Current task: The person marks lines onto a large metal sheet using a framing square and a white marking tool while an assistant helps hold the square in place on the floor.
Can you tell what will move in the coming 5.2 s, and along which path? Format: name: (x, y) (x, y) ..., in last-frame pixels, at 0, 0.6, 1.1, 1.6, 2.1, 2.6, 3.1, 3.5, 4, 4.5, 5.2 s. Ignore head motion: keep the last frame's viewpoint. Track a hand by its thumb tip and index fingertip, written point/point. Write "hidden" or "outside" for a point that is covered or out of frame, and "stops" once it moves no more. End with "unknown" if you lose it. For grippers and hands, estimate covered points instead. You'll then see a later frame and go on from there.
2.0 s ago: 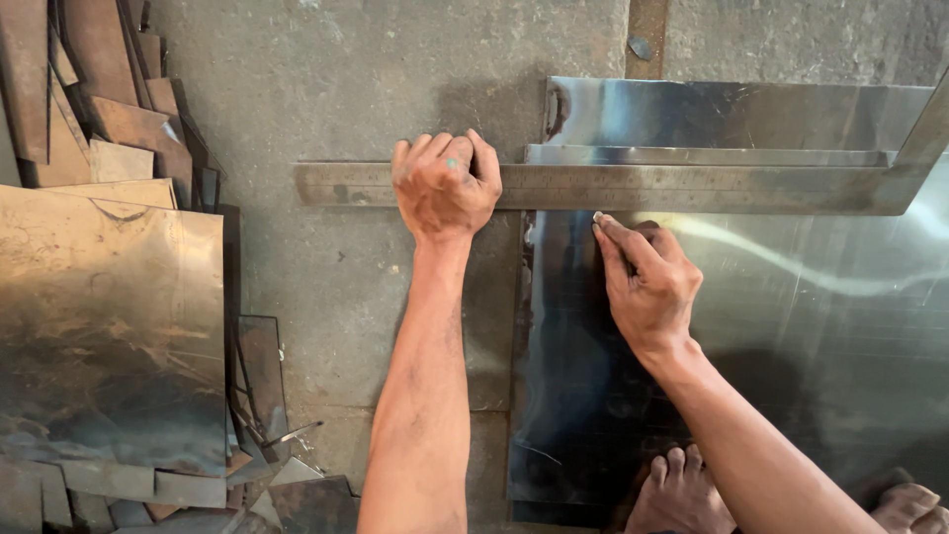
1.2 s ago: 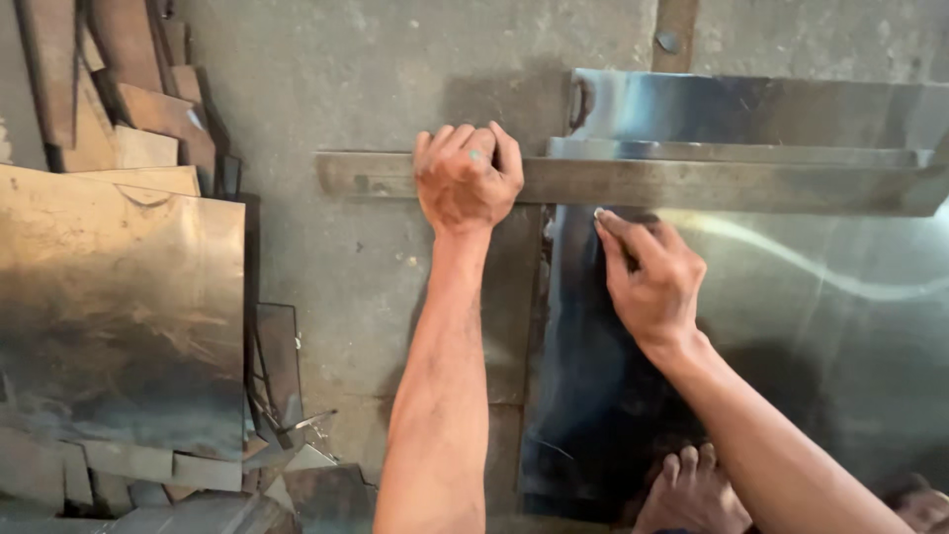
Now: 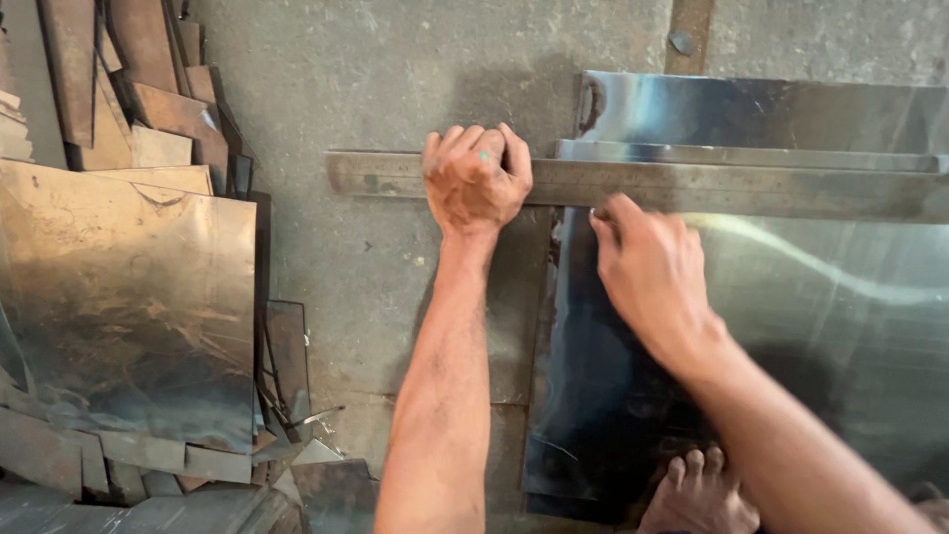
steel framing square: (641, 185) (739, 274) outside outside outside outside outside outside outside outside (625, 410)
small white marking tool: (596, 214) outside outside outside outside outside outside outside (868, 472) (846, 453) (812, 425)
left hand: (504, 125)/(500, 155) (603, 217)/(581, 250) (893, 404)/(916, 374) (879, 386)/(911, 345) outside outside (932, 422)/(926, 417) (913, 454)/(933, 421) (906, 450)/(928, 417) (909, 448)/(923, 424) (495, 350)/(471, 371)

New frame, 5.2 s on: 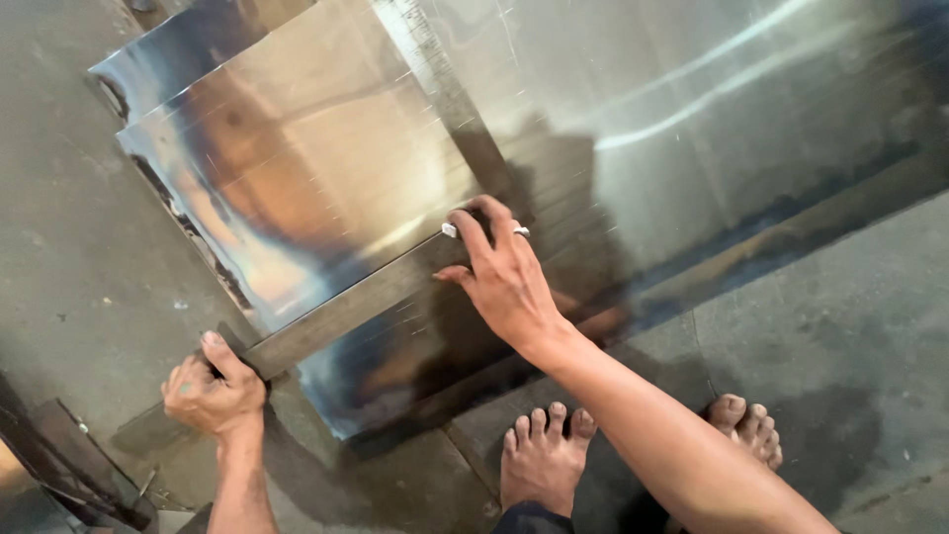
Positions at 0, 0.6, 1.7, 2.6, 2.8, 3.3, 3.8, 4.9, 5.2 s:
steel framing square: (334, 319) (328, 324) (299, 343) (298, 345) (292, 343) (294, 346) (316, 351) (656, 219) (745, 185)
small white marking tool: (449, 230) (462, 242) (309, 364) (298, 372) (301, 364) (293, 374) hidden hidden hidden
large metal sheet with marked lines: (593, 126) (593, 126) (593, 126) (593, 126) (593, 126) (593, 126) (593, 126) (799, 117) outside
left hand: (214, 337)/(225, 369) (221, 331)/(234, 363) (203, 343)/(218, 374) (203, 343)/(219, 374) (200, 344)/(217, 373) (200, 345)/(216, 377) (201, 348)/(219, 375) (403, 279)/(394, 274) (531, 247)/(517, 232)
right hand: (442, 276)/(454, 221) (451, 279)/(467, 223) (317, 369)/(307, 360) (306, 376)/(297, 368) (308, 372)/(304, 361) (304, 381)/(294, 370) (354, 499)/(373, 475) unknown

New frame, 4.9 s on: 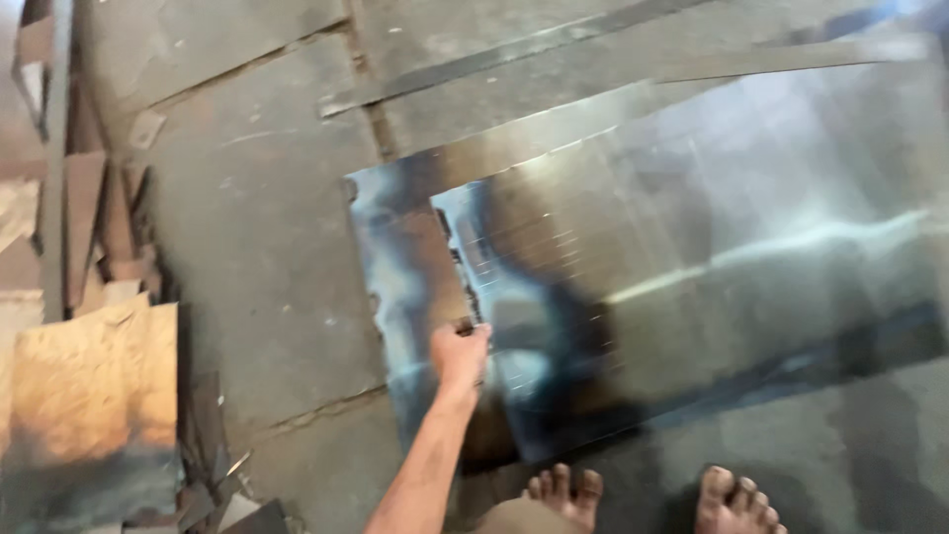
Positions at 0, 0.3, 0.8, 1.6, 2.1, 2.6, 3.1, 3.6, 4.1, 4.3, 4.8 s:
steel framing square: (680, 321) (752, 311) (697, 299) (641, 328) (638, 322) (640, 318) (644, 320) (641, 306) (639, 311) (643, 311) (629, 310)
large metal sheet with marked lines: (756, 245) (840, 192) stops
left hand: (486, 325)/(478, 324) (584, 320)/(575, 311) (556, 185)/(535, 161) (543, 191)/(563, 169) (547, 193)/(573, 168) (542, 190)/(566, 171) (546, 189)/(568, 170) (546, 190)/(566, 168) (546, 193)/(568, 171) (542, 190)/(565, 169) (541, 188)/(566, 171)

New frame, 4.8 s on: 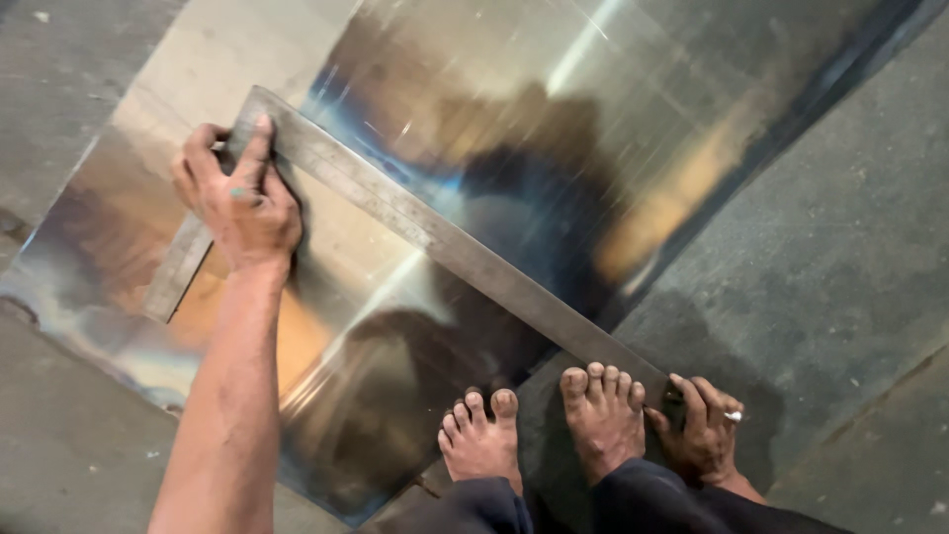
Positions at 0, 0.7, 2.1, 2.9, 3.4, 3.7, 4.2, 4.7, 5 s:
steel framing square: (467, 260) (457, 268) (494, 269) (493, 262) (493, 267) (479, 260) (464, 255) (455, 256) (474, 264)
left hand: (259, 169)/(271, 128) (283, 177)/(257, 127) (268, 160)/(268, 120) (271, 175)/(282, 115) (265, 160)/(283, 116) (257, 170)/(269, 111) (261, 177)/(273, 120) (353, 191)/(264, 120) (373, 188)/(281, 129)
right hand: (650, 410)/(677, 379) (533, 289)/(522, 259) (654, 399)/(683, 374) (656, 403)/(682, 372) (657, 403)/(681, 372) (659, 400)/(682, 371) (553, 254)/(538, 237) (418, 185)/(391, 140) (419, 182)/(391, 154)

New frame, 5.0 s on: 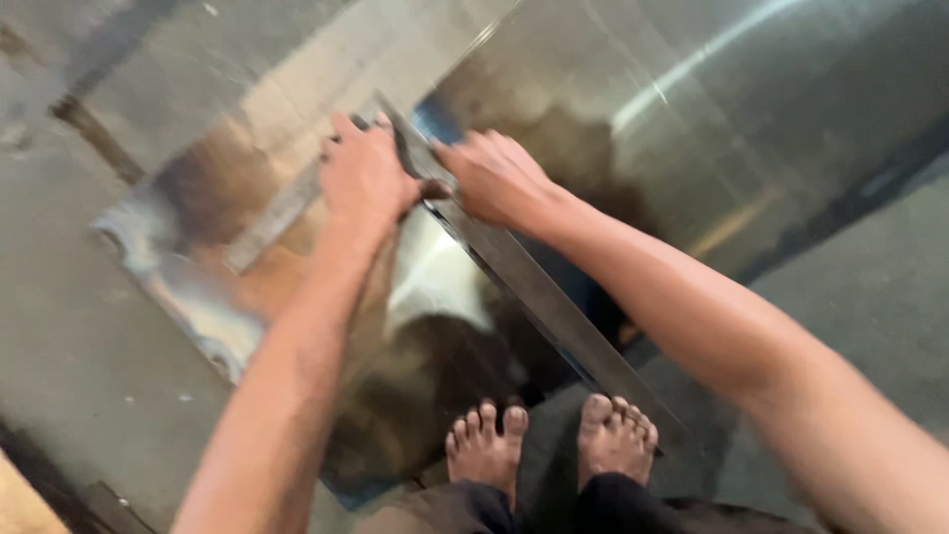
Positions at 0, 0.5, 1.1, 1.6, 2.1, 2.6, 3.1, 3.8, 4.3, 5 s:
steel framing square: (519, 274) (529, 277) (539, 262) (531, 255) (547, 271) (539, 264) (525, 257) (531, 252) (703, 185) (659, 101)
large metal sheet with marked lines: (712, 96) (712, 96) (712, 96) (712, 96) (712, 96) (712, 96) (712, 96) (712, 96) (786, 36) outside
left hand: (445, 190)/(377, 126) (366, 158)/(381, 123) (365, 144)/(379, 110) (374, 143)/(390, 105) (376, 137)/(397, 102) (371, 148)/(389, 109) (404, 153)/(388, 107) (450, 174)/(369, 70) (503, 230)/(456, 214) (440, 145)/(439, 140)
right hand: (483, 192)/(463, 163) (676, 411)/(686, 381) (667, 427)/(695, 401) (666, 428)/(693, 407) (669, 430)/(698, 403) (670, 429)/(695, 406) (622, 293)/(611, 269) (654, 360)/(635, 308) (694, 305)/(743, 264) (543, 327)/(598, 261)

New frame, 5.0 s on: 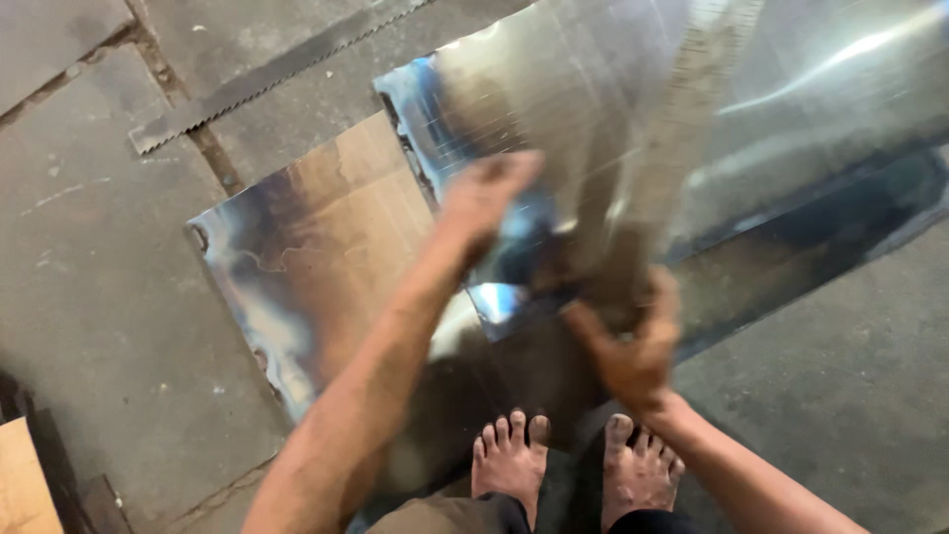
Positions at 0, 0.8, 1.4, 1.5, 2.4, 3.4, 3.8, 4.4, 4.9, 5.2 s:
steel framing square: (670, 148) (379, 289) (403, 273) (401, 271) (395, 264) (358, 149) (358, 145) (352, 149) (350, 152) (412, 132)
small white marking tool: hidden (480, 371) (565, 275) (582, 240) hidden (556, 268) (539, 215) (518, 86) (561, 197) (594, 282)
large metal sheet with marked lines: (734, 89) (683, 140) stops
left hand: (508, 169)/(501, 173) (432, 286)/(419, 257) (432, 280)/(424, 244) (432, 280)/(425, 243) (425, 261)/(407, 236) (383, 159)/(368, 125) (383, 159)/(367, 126) (383, 160)/(368, 129) (384, 164)/(366, 135) (434, 120)/(416, 135)
right hand: (574, 322)/(622, 270) (507, 385)/(494, 372) (574, 284)/(571, 266) (588, 250)/(587, 234) (614, 350)/(611, 342) (558, 266)/(558, 265) (546, 216)/(549, 212) (523, 92)/(522, 82) (551, 230)/(555, 223) (591, 323)/(609, 292)

